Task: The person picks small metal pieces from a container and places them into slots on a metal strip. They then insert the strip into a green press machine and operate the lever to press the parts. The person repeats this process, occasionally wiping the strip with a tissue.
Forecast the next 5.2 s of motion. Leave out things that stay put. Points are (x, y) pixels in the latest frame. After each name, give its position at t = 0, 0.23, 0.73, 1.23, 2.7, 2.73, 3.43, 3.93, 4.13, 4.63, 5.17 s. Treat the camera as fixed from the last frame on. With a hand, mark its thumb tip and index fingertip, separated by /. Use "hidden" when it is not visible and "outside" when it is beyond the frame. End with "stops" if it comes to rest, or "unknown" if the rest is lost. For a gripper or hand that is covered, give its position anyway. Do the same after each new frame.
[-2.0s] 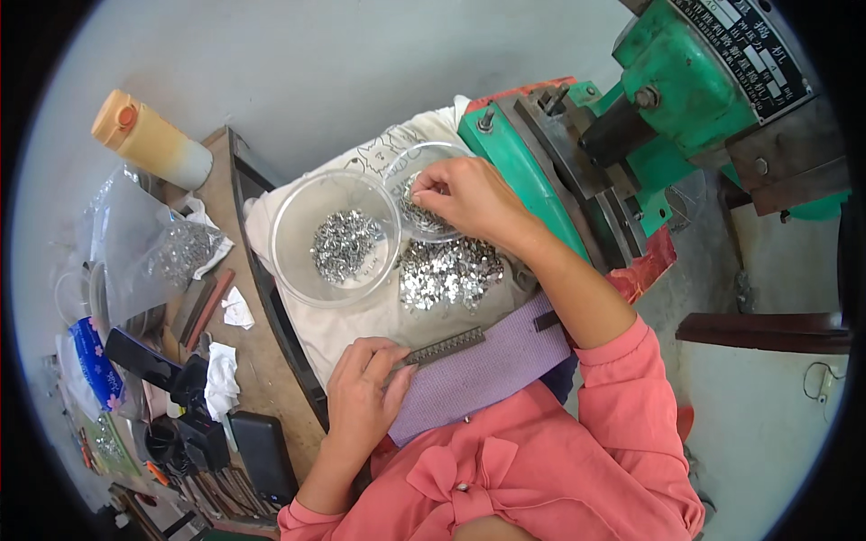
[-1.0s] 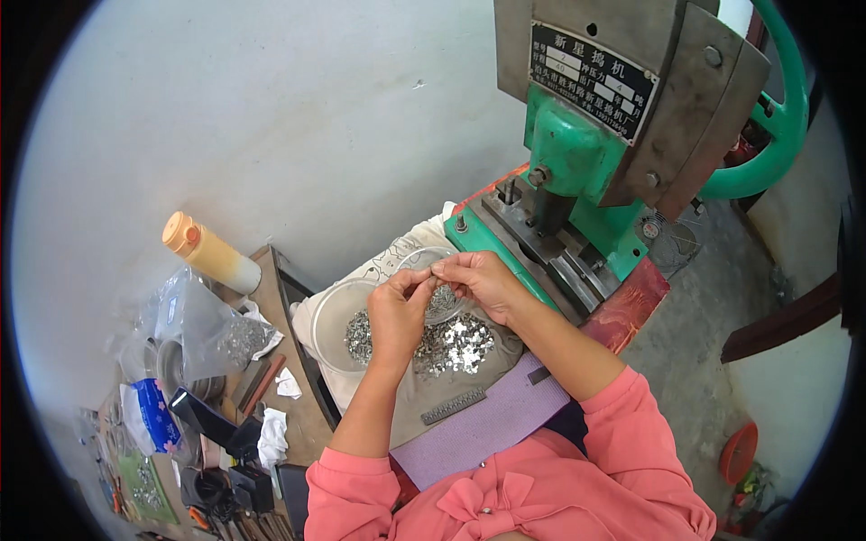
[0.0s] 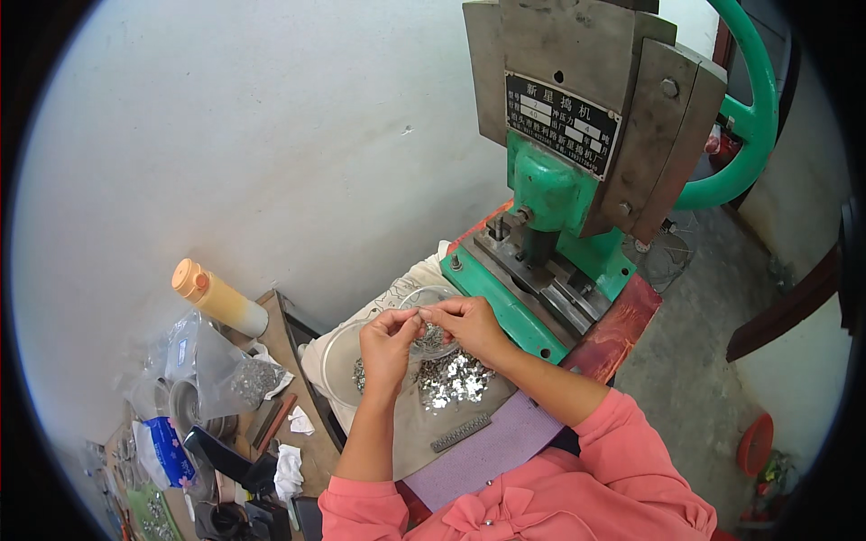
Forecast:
slotted metal strip: (460, 433) (460, 433) (460, 433) (460, 433) (455, 446) (455, 447) (450, 456) (449, 455) (443, 458) stops
pinch of small silver metal pieces: (419, 314) (419, 312) (420, 314) (420, 317) (453, 423) (452, 424) (445, 429) (445, 441) (437, 452) stops
left hand: (418, 315)/(418, 312) (418, 316)/(420, 311) (417, 317)/(416, 317) (418, 321)/(417, 321) (446, 465)/(436, 449) (445, 468)/(435, 451) (441, 476)/(427, 465) stops
right hand: (422, 311)/(419, 315) (421, 306)/(416, 313) (420, 306)/(419, 314) (419, 312)/(419, 315) (460, 423)/(459, 419) (460, 424)/(459, 420) (454, 429)/(450, 424) (449, 442)/(448, 436) (440, 453)/(441, 447) stops

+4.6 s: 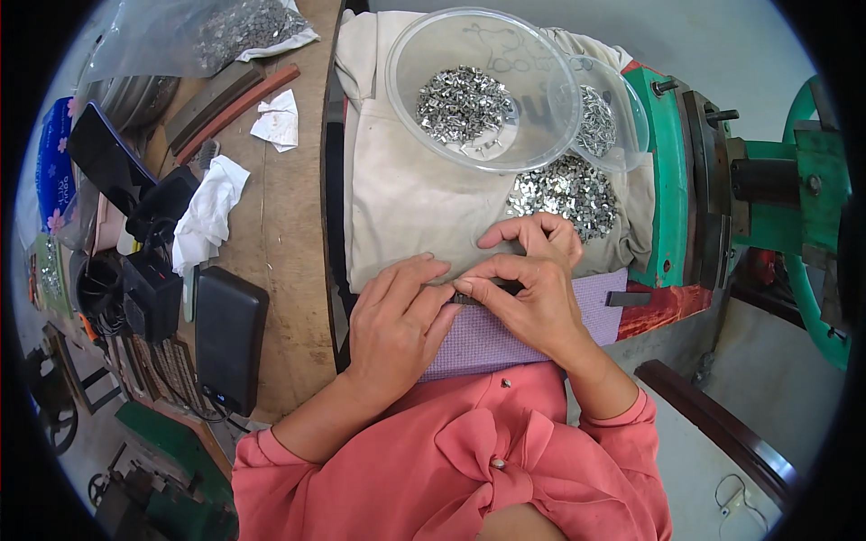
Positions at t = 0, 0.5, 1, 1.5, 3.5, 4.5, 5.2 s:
slotted metal strip: (465, 295) (467, 295) (465, 297) (470, 295) hidden (481, 296) (483, 295)
pinch of small silver metal pieces: (455, 284) (460, 286) (461, 286) (474, 287) (506, 290) (514, 291) (530, 290)
right hand: (465, 288)/(470, 280) (471, 292)/(474, 281) (472, 293)/(476, 280) (481, 295)/(488, 283) (511, 296)/(519, 284) (520, 298)/(529, 284) (534, 298)/(540, 287)

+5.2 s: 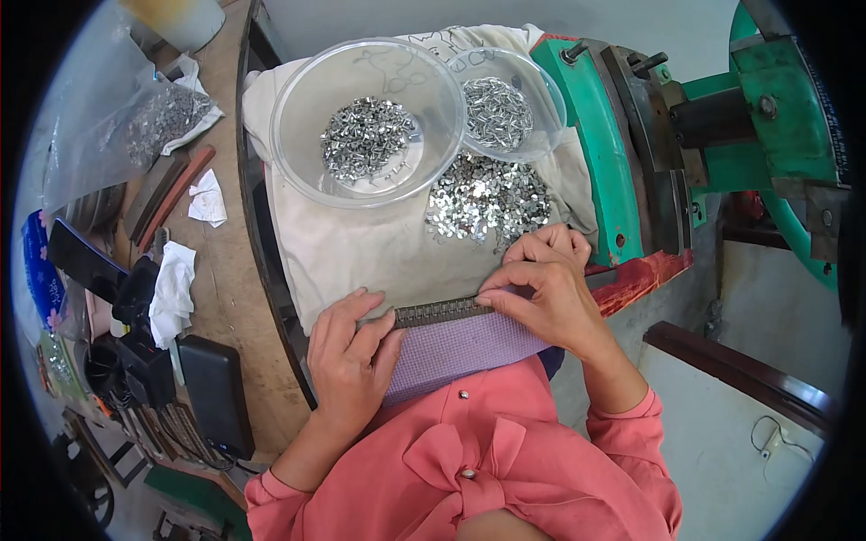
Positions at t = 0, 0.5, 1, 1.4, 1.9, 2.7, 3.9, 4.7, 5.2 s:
slotted metal strip: (433, 312) (434, 312) (437, 312) (435, 312) (430, 315) (467, 315) (422, 324) (437, 340) (518, 325)
plain flat metal bar: (602, 280) (602, 280) (602, 280) (592, 283) (582, 285) (588, 299) (430, 316) (453, 326) (501, 319)
pinch of small silver metal pieces: (479, 298) (495, 286) (523, 121) hidden hidden hidden hidden hidden hidden
left hand: (393, 335)/(387, 320) (394, 337)/(387, 322) (410, 322)/(386, 319) (399, 317)/(386, 308) (375, 318)/(371, 310) (439, 270)/(443, 261) (396, 324)/(383, 329) (421, 344)/(415, 321) (430, 338)/(442, 318)
right hand: (485, 304)/(489, 292) (506, 289)/(511, 283) (528, 145)/(534, 122) (539, 255)/(544, 240) (569, 296)/(579, 280) (582, 314)/(593, 288) (466, 328)/(459, 303) (499, 325)/(502, 305) (521, 326)/(531, 306)

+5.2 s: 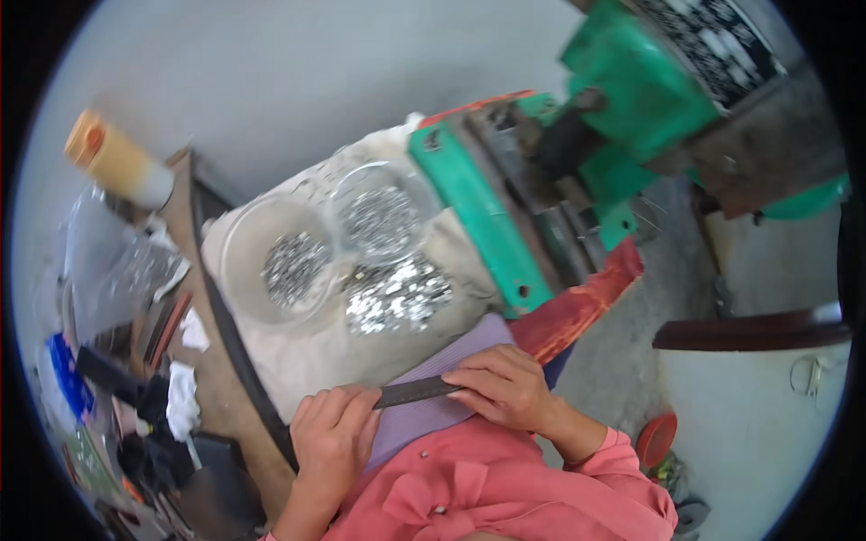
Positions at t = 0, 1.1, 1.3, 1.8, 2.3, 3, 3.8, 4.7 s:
slotted metal strip: (413, 394) (610, 282) (596, 246) (594, 244) (592, 240) (578, 241) (544, 191) (543, 199)
plain flat metal bar: (417, 390) (587, 282) (575, 248) (580, 252) (579, 248) (567, 248) (538, 197) (539, 203)
sliding steel press fixture: (568, 243) (568, 243) (569, 231) (563, 233) (565, 227) (574, 239) (551, 201) (552, 206)
left hand: (378, 412)/(378, 396) (556, 278)/(568, 258) (546, 286)/(576, 250) (547, 288)/(578, 254) (548, 292)/(579, 250) (553, 292)/(534, 211) (541, 226)/(512, 154) (544, 226)/(512, 153)
right hand: (459, 390)/(458, 372) (581, 301)/(596, 282) (600, 278)/(606, 255) (587, 235)/(580, 235) (609, 229)/(598, 222) (825, 204)/(823, 187) (830, 196)/(829, 182) (830, 198)/(828, 186)

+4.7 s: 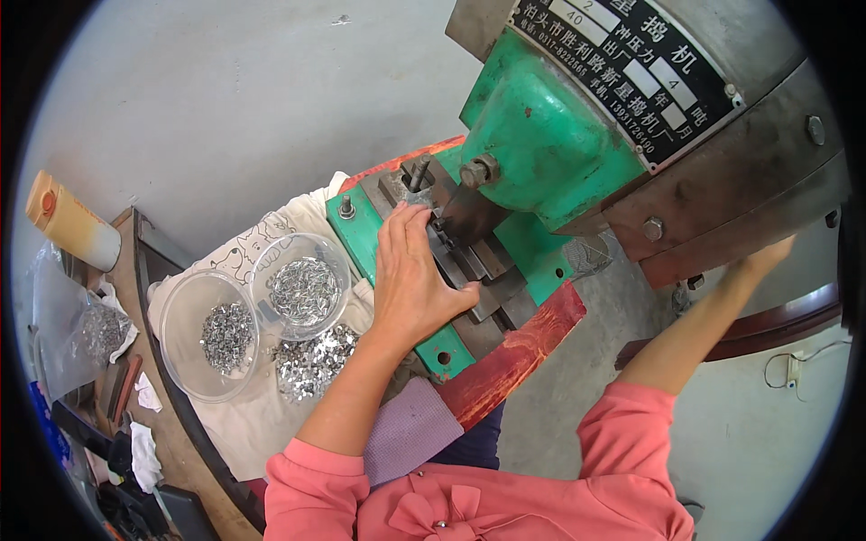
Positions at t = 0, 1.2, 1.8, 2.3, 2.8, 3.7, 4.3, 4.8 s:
slotted metal strip: (451, 261) (489, 301) (494, 298) (499, 292) (531, 366) (162, 319) (359, 458) (331, 465)
plain flat metal bar: (455, 260) (490, 299) (495, 296) (499, 290) (531, 368) (238, 349) (444, 403) (426, 405)
sliding steel press fixture: (468, 261) (502, 294) (512, 284) (504, 278) (486, 297) stops
left hand: (463, 281)/(423, 210) (495, 348)/(452, 259) (505, 343)/(466, 253) (500, 306)/(465, 257) (513, 353)/(499, 332) (180, 343)/(173, 309) (346, 466)/(347, 456) (340, 481)/(318, 463)
right hand: (788, 201)/(785, 187) (575, 276)/(568, 271) (536, 269)/(537, 278) (512, 332)/(527, 330) (559, 406)/(551, 393) (261, 331)/(257, 315) (466, 393)/(476, 371) (334, 448)/(322, 439)

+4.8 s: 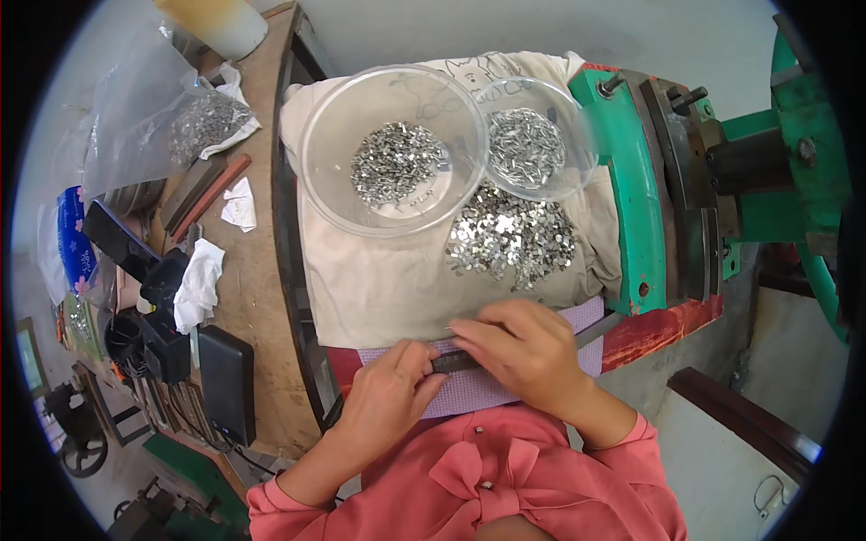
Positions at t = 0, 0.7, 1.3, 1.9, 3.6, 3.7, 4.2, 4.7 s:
slotted metal strip: (453, 361) (481, 359) stops
large crumpled white tissue: (198, 285) (198, 285) (310, 411) hidden (497, 396) (510, 416) hidden hidden
left hand: (443, 381)/(431, 352) (205, 320)/(177, 297) (285, 443)/(251, 418) (516, 475)/(508, 461) (458, 401)/(478, 344) (460, 431)/(484, 367) (463, 489)/(506, 458) (499, 414)/(514, 381)
right hand: (468, 342)/(467, 328) (488, 322)/(491, 315) (571, 207)/(579, 193) outside (521, 394)/(520, 391) (527, 416)/(530, 422) outside outside/(641, 503)

